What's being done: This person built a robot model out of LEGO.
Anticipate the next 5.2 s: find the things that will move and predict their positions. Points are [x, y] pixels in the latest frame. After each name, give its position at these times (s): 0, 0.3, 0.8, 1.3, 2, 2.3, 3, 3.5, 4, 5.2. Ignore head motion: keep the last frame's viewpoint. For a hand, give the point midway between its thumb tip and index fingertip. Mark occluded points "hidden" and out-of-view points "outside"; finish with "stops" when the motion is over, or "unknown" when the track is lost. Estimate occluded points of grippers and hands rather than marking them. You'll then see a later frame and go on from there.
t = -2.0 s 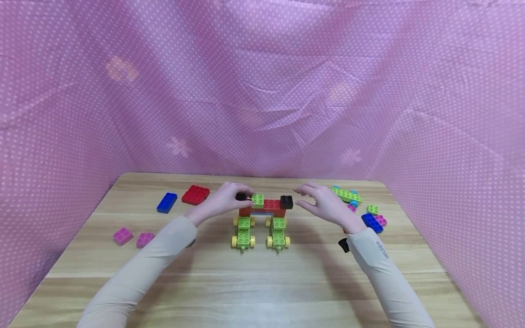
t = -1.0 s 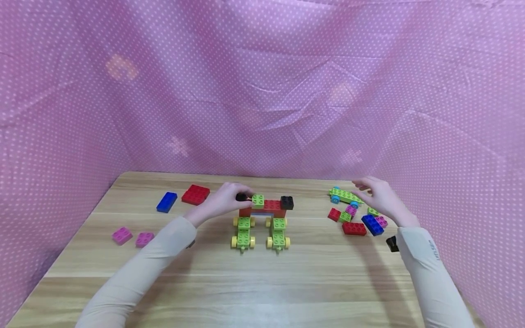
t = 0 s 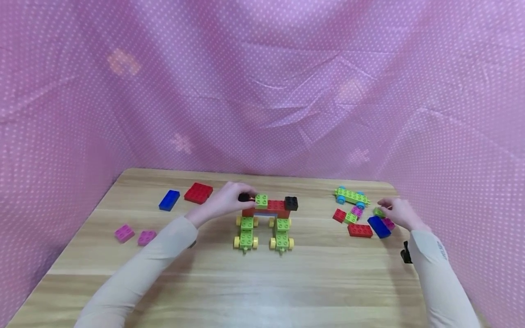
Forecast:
small lime green square brick: [378, 212] [378, 210] [380, 208] [380, 208] [377, 198] [367, 191] [333, 187] [309, 189] [290, 194] [273, 203]
right hand: [373, 207] [374, 207] [377, 206] [378, 210] [372, 200] [363, 191] [328, 185] [303, 188] [285, 193] [271, 201]

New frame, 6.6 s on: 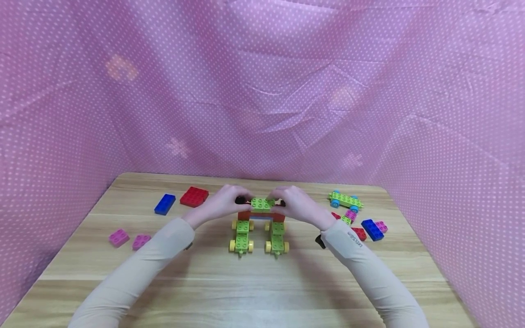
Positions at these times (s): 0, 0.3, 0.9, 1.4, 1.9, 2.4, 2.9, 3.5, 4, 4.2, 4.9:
left hand: [250, 203] [251, 203] [251, 203] [252, 203] [252, 203] [251, 203] [251, 203] [251, 204] [251, 204] [249, 200] [178, 180]

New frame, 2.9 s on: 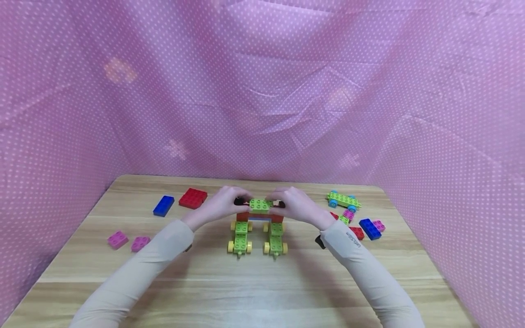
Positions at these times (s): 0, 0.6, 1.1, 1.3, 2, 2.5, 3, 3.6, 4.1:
blue rectangular brick: [163, 206] [163, 206] [163, 206] [163, 206] [163, 206] [164, 204] [164, 206] [156, 194] [180, 178]
left hand: [250, 204] [250, 204] [250, 204] [247, 200] [177, 182] [162, 206] [157, 210] [150, 197] [171, 179]

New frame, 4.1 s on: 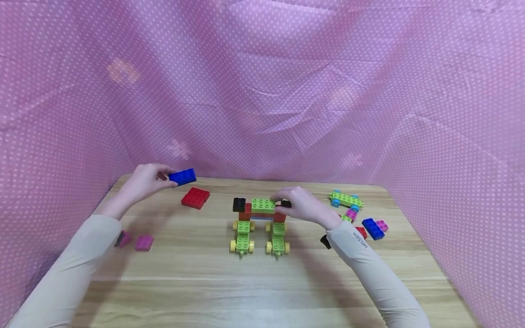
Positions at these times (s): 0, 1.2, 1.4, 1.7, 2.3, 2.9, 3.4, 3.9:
blue rectangular brick: [182, 178] [258, 197] [260, 198] [262, 200] stops
left hand: [173, 179] [249, 196] [250, 197] [253, 199] stops

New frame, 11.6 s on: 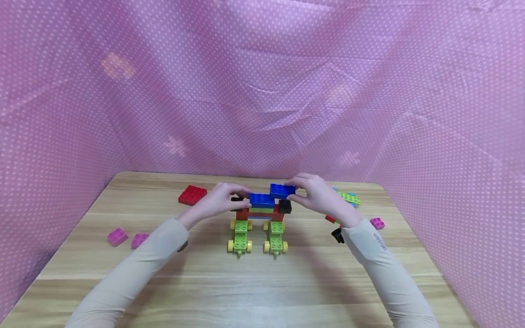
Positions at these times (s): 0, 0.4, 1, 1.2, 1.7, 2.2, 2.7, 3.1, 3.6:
blue rectangular brick: [283, 191] [272, 193] [265, 195] stops
right hand: [282, 192] [272, 194] [265, 195] stops

